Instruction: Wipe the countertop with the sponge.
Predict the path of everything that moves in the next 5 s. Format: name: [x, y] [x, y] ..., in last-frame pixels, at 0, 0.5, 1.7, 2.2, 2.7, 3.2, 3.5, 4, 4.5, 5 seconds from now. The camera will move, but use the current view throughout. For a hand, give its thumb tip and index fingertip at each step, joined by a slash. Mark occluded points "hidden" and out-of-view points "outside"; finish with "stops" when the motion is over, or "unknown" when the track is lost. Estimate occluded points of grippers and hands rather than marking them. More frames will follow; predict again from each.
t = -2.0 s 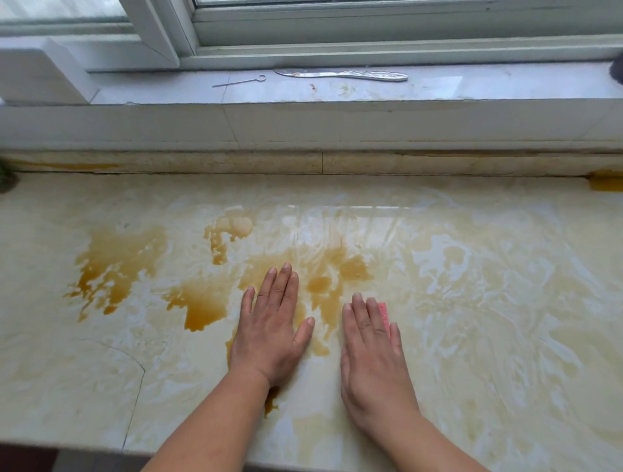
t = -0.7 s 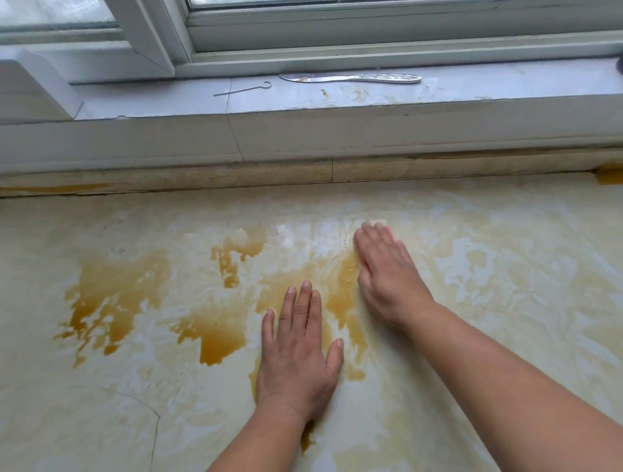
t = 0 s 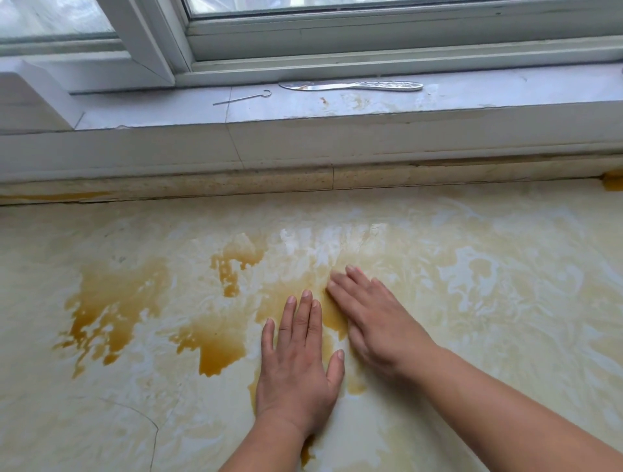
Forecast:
pink sponge: hidden hidden [362, 279] [372, 241] [381, 207] [410, 204] [386, 216] [389, 341] [355, 325] [356, 309]
left hand: [340, 350]/[312, 299] [339, 350]/[312, 300] [340, 351]/[310, 299] [339, 358]/[314, 313] [339, 238]/[320, 204] [338, 237]/[319, 202] [338, 239]/[319, 204] [338, 279]/[321, 241] [323, 333]/[305, 285] [321, 335]/[305, 285]
right hand: [351, 319]/[331, 278] [364, 247]/[355, 211] [374, 296]/[356, 258] [349, 221]/[349, 197] [381, 221]/[379, 194] [412, 220]/[408, 192] [387, 234]/[385, 201] [391, 371]/[384, 322] [339, 359]/[340, 310] [343, 344]/[340, 295]

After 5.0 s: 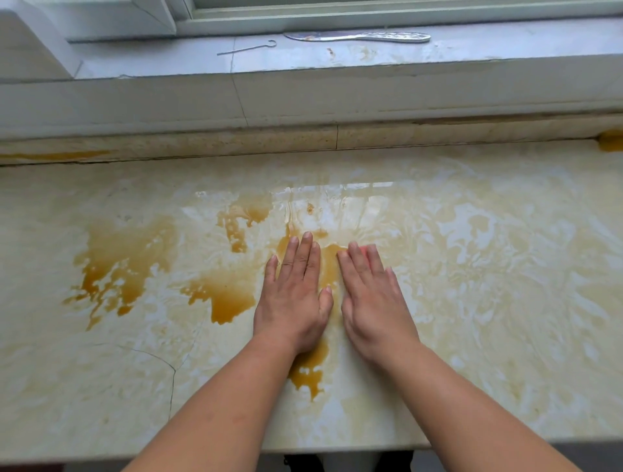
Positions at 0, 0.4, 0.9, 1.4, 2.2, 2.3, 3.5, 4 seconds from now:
pink sponge: [361, 261] [393, 335] [405, 375] [379, 342] [332, 262] [342, 289] [326, 236] [338, 231]
left hand: [328, 285]/[312, 240] [327, 283]/[311, 239] [326, 341]/[309, 289] [327, 338]/[308, 288] [305, 297]/[284, 253] stops
right hand: [348, 293]/[346, 248] [387, 383]/[379, 325] [401, 429]/[391, 366] [371, 389]/[365, 331] [321, 300]/[318, 253] [332, 332]/[327, 280] [320, 268]/[313, 223] [332, 259]/[327, 216]

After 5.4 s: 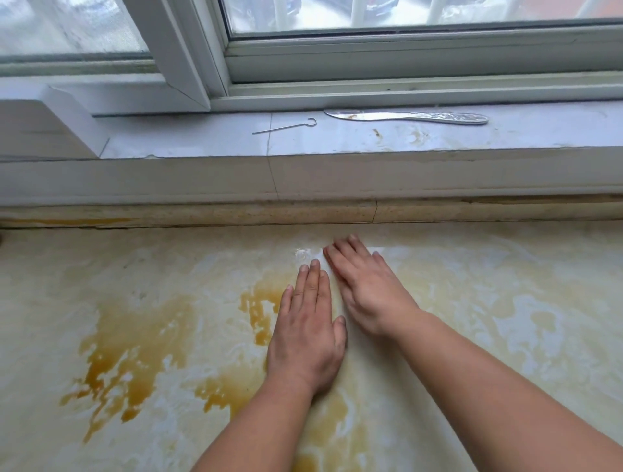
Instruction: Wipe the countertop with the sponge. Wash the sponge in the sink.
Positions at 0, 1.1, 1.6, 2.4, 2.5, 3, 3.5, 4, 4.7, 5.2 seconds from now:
pink sponge: [343, 255] [413, 449] [406, 432] outside outside outside hidden hidden outside outside
left hand: [340, 313]/[321, 266] [337, 379]/[316, 326] [330, 417]/[300, 361] [338, 415]/[307, 352] [351, 417]/[326, 352] outside outside outside outside outside
right hand: [342, 278]/[329, 243] outside/[387, 437] outside/[390, 408] outside/[434, 442] outside/[472, 447] outside unknown

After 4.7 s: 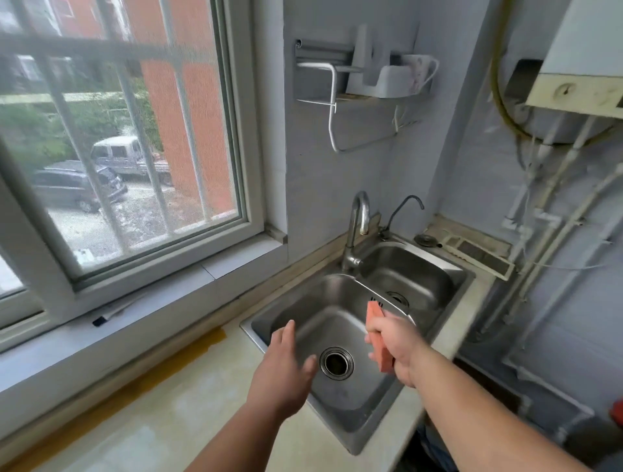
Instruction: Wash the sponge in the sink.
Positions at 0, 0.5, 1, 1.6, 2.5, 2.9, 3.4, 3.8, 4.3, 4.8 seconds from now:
pink sponge: [378, 336] [359, 270] [363, 278] [363, 318] [354, 320] [356, 320] [359, 323] [347, 317] [353, 319] [352, 316]
left hand: [311, 351]/[288, 315] [332, 331]/[304, 314] [320, 365]/[290, 349] [317, 378]/[288, 354] [323, 377]/[290, 355] stops
right hand: [367, 329]/[363, 313] [363, 279]/[356, 254] [371, 286]/[358, 267] [356, 305]/[349, 308] [343, 306]/[346, 308] [344, 301]/[345, 308] [348, 311]/[351, 314] [344, 304]/[334, 311] [345, 296]/[345, 309] [341, 307]/[341, 299]

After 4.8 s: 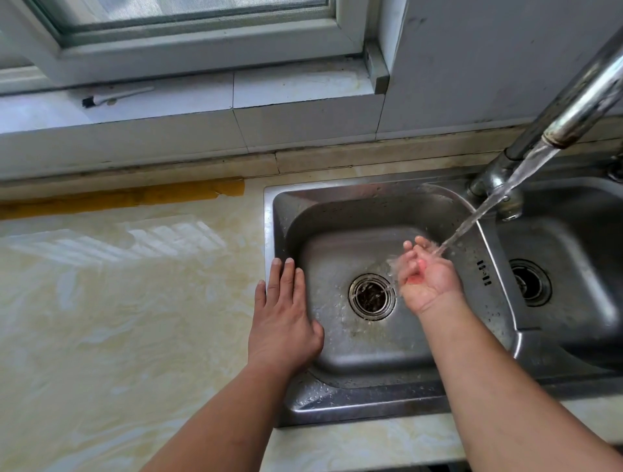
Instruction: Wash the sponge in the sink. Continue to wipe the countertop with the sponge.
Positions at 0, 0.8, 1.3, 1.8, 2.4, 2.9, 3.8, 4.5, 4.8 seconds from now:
pink sponge: [417, 271] [424, 289] [523, 243] [503, 218] [372, 328] [25, 382] outside outside outside
chrome faucet handle: [510, 206] [510, 206] [510, 206] [511, 187] [501, 198] hidden hidden hidden hidden
left hand: [315, 314]/[296, 264] [314, 315]/[296, 264] [314, 316]/[297, 268] [319, 321]/[301, 265] [262, 332]/[233, 276] outside outside outside outside
right hand: [412, 247]/[418, 239] [426, 258]/[428, 269] [532, 207]/[521, 212] [502, 193]/[508, 184] [361, 307]/[361, 303] outside/[21, 353] outside outside outside

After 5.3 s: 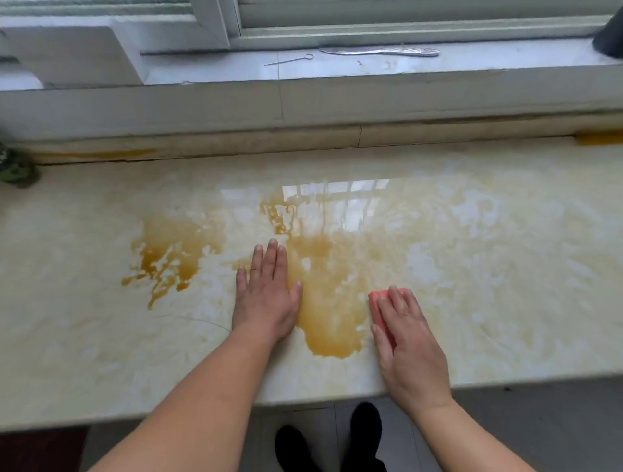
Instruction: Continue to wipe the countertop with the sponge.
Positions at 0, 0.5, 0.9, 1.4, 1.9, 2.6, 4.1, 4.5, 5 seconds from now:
pink sponge: [386, 309] [385, 330] [310, 344] [386, 337] [360, 323] [345, 283] [335, 251] [330, 223] [327, 204]
left hand: [296, 276]/[276, 243] [293, 280]/[276, 246] [280, 304]/[265, 266] [297, 311]/[281, 272] [301, 310]/[279, 271] [302, 310]/[280, 270] [301, 257]/[283, 223] [303, 244]/[284, 212] [304, 246]/[286, 213]
right hand: [379, 323]/[378, 292] [380, 363]/[378, 320] [308, 384]/[300, 338] [383, 375]/[376, 329] [355, 360]/[351, 316] [335, 314]/[334, 272] [327, 277]/[327, 241] [321, 248]/[322, 214] [323, 233]/[320, 198]

